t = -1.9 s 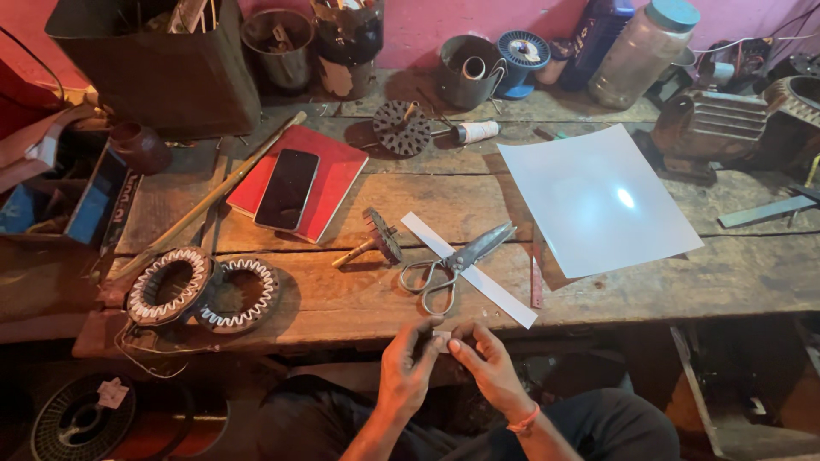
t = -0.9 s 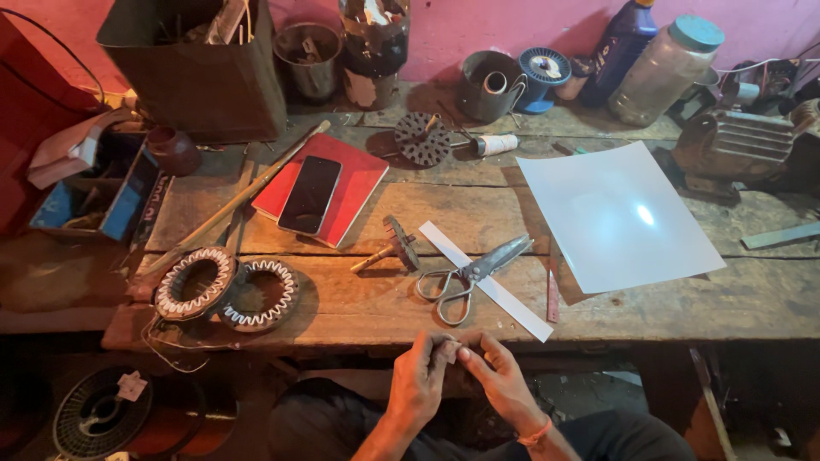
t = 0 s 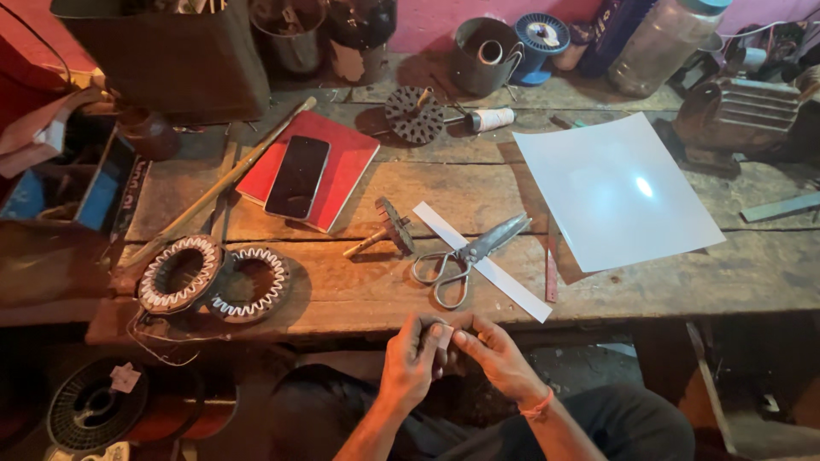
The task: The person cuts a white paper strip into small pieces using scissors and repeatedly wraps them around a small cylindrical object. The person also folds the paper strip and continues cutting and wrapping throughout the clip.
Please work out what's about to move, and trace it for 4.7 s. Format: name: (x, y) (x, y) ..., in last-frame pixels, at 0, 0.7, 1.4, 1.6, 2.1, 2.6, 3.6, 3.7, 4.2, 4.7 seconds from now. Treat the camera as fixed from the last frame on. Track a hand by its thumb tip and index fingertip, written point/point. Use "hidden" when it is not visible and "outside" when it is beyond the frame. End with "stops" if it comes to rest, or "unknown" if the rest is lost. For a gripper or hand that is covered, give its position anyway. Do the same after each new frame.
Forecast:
small white paper piece: (445, 336) (463, 336) (507, 289) (514, 285) (516, 298) (519, 300) (515, 300) (513, 301) (507, 305) (479, 327)
large metal scissors: (468, 255) (468, 255) (462, 265) (459, 301) (496, 346) (497, 340) (496, 339) (495, 336) (475, 284) (468, 250)
left hand: (442, 328)/(443, 332) (456, 334)/(455, 321) (450, 295)/(445, 286) (460, 331)/(449, 310) (494, 411)/(475, 341) (490, 397)/(477, 332) (487, 396)/(474, 330) (486, 392)/(474, 328) (478, 330)/(460, 277) (470, 335)/(472, 319)
right hand: (459, 336)/(447, 338) (470, 337)/(470, 319) (509, 290)/(511, 284) (517, 290)/(520, 281) (515, 306)/(519, 289) (516, 307)/(520, 290) (516, 308)/(518, 291) (513, 311)/(515, 293) (509, 310)/(515, 297) (486, 328)/(486, 307)

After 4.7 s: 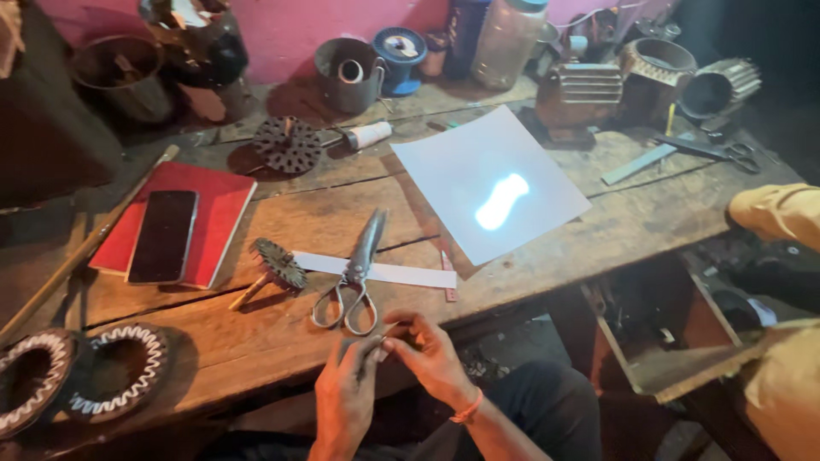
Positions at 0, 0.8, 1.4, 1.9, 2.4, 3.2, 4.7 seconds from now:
small white paper piece: (383, 344) (373, 352) (377, 350) (383, 355) (375, 353) (366, 368) (370, 363)
left hand: (375, 356)/(373, 339) (367, 356)/(366, 349) (368, 360)/(368, 342) (371, 358)/(374, 346) (371, 358)/(367, 349) (359, 357)/(360, 356) (362, 366)/(357, 361)
right hand: (391, 343)/(388, 321) (390, 343)/(380, 348) (389, 354)/(383, 338) (389, 357)/(380, 324) (389, 351)/(383, 342) (383, 363)/(379, 361) (373, 364)/(377, 369)

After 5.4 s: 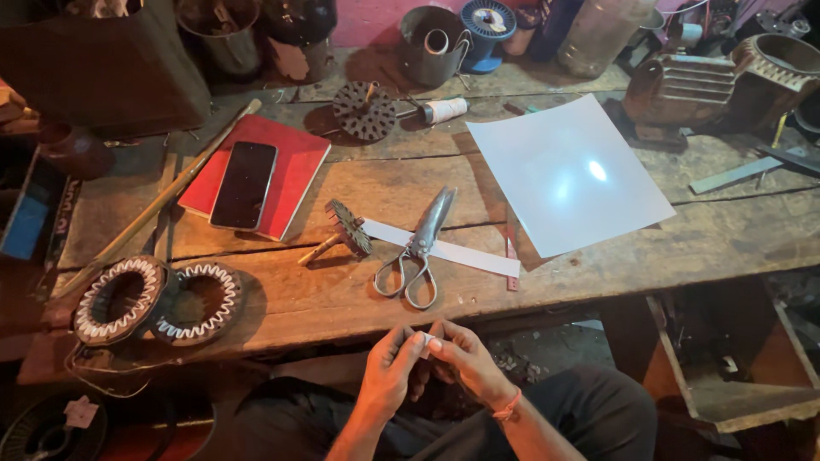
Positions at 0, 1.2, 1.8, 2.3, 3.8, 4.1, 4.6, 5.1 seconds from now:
small white paper piece: (425, 343) (502, 282) (561, 264) (474, 288) (426, 298) (424, 296) stops
thin red blade: (511, 252) (511, 252) (514, 252) hidden (326, 341) (338, 314) (348, 292) (345, 308)
left hand: (416, 336)/(419, 354) (424, 317)/(423, 302) (531, 320)/(526, 280) (455, 332)/(463, 305) (375, 326)/(390, 294) (410, 301)/(407, 294) (406, 296)/(408, 289) (405, 317)/(416, 294)
right hand: (433, 339)/(433, 351) (502, 291)/(505, 286) (568, 274)/(575, 267) (487, 289)/(487, 279) (428, 321)/(429, 308) (433, 333)/(422, 302) (440, 337)/(420, 305) (444, 345)/(429, 299)

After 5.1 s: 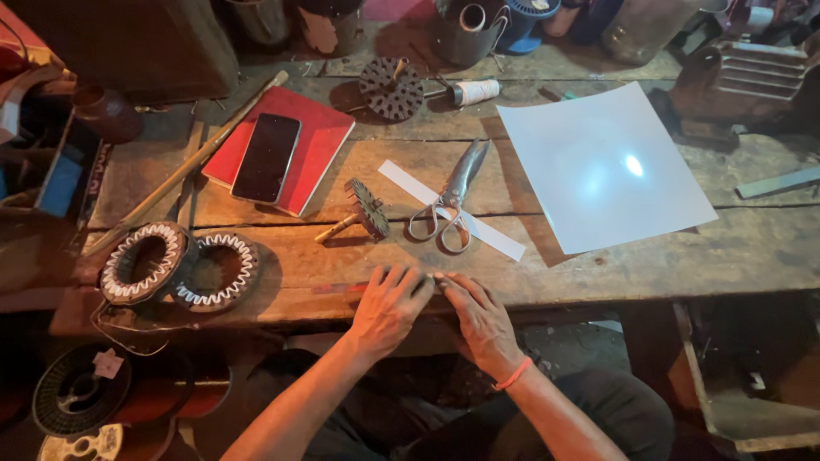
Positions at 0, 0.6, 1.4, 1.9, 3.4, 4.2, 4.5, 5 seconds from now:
small white paper piece: (434, 278) (437, 288) (438, 295) (439, 345) (423, 282) stops
thin red blade: (357, 287) (363, 301) (322, 286) (320, 282) (315, 296) (344, 279) (347, 278) (342, 302)
left hand: (417, 301)/(430, 279) (416, 317)/(426, 293) (374, 295)/(391, 275) (433, 339)/(429, 352) (372, 323)/(374, 300) (408, 287)/(412, 274) (409, 282)/(414, 269) (405, 315)/(415, 295)
right hand: (455, 331)/(442, 285) (451, 318)/(441, 275) (458, 319)/(441, 297) (452, 344)/(445, 341) (432, 301)/(427, 287) (443, 322)/(422, 288) (444, 325)/(424, 289) (442, 324)/(429, 281)

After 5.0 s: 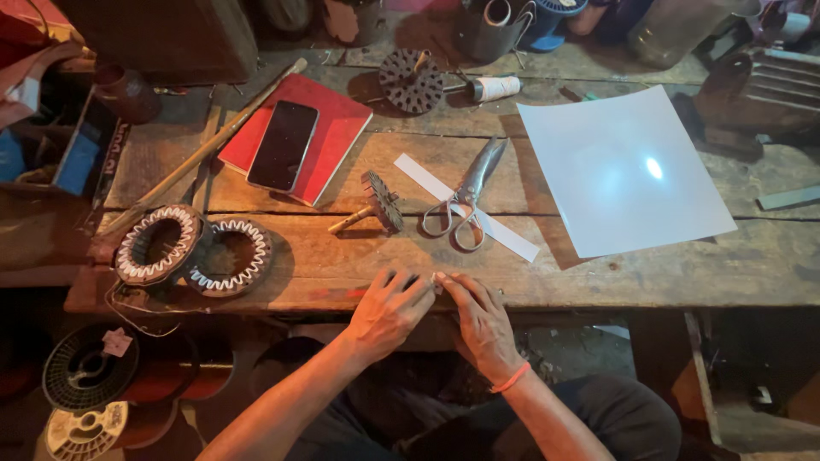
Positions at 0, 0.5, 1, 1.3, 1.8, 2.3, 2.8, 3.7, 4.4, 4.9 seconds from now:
small white paper piece: (436, 282) (440, 296) (440, 315) (415, 295) (390, 229) (369, 209) hidden hidden hidden hidden
thin red blade: (359, 293) (363, 264) (316, 238) stops
left hand: (419, 310)/(430, 290) (393, 299)/(407, 274) (416, 324)/(427, 310) (403, 293)/(405, 284) (387, 252)/(377, 230) (370, 214)/(357, 202) (371, 219)/(369, 207) stops
right hand: (455, 321)/(444, 278) (449, 306)/(449, 296) (443, 303)/(433, 302) (427, 288)/(425, 280) (405, 234)/(401, 229) (397, 221)/(398, 205) stops

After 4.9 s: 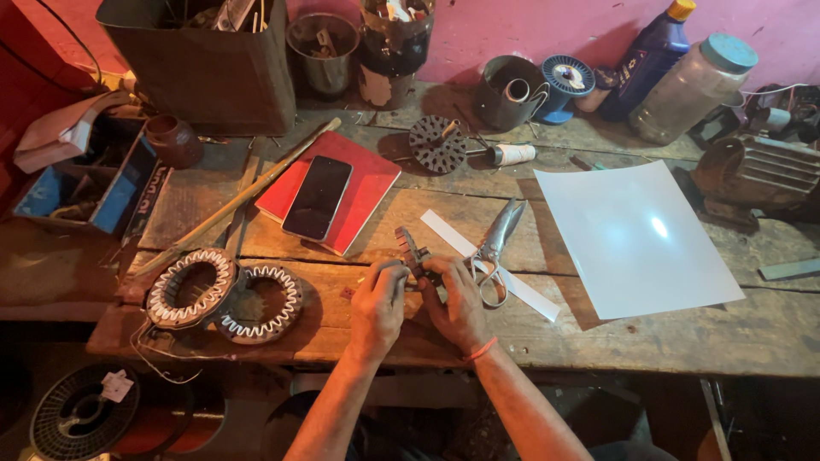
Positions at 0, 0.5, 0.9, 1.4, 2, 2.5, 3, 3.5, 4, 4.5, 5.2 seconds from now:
small white paper piece: hidden hidden (406, 274) hidden hidden hidden hidden hidden hidden hidden (433, 352)
slotted metal stator on shaft: (410, 255) (412, 256) (410, 255) (410, 255) (408, 254) (408, 256) (409, 253) (417, 255) (441, 255) (438, 256) (425, 281)
left hand: (402, 277)/(405, 270) (404, 273)/(403, 267) (402, 277)/(396, 265) (404, 276)/(397, 266) (402, 276)/(397, 263) (394, 278)/(387, 267) (403, 280)/(396, 272) (409, 282)/(408, 270) (431, 283)/(428, 277) (427, 281)/(424, 277) (421, 351)/(419, 349)
right hand: (423, 281)/(427, 265) (424, 281)/(428, 265) (422, 281)/(429, 263) (422, 281)/(429, 261) (420, 280)/(424, 266) (422, 281)/(428, 264) (420, 284)/(430, 265) (426, 284)/(428, 263) (445, 292)/(452, 270) (440, 293)/(447, 271) (454, 307)/(455, 297)

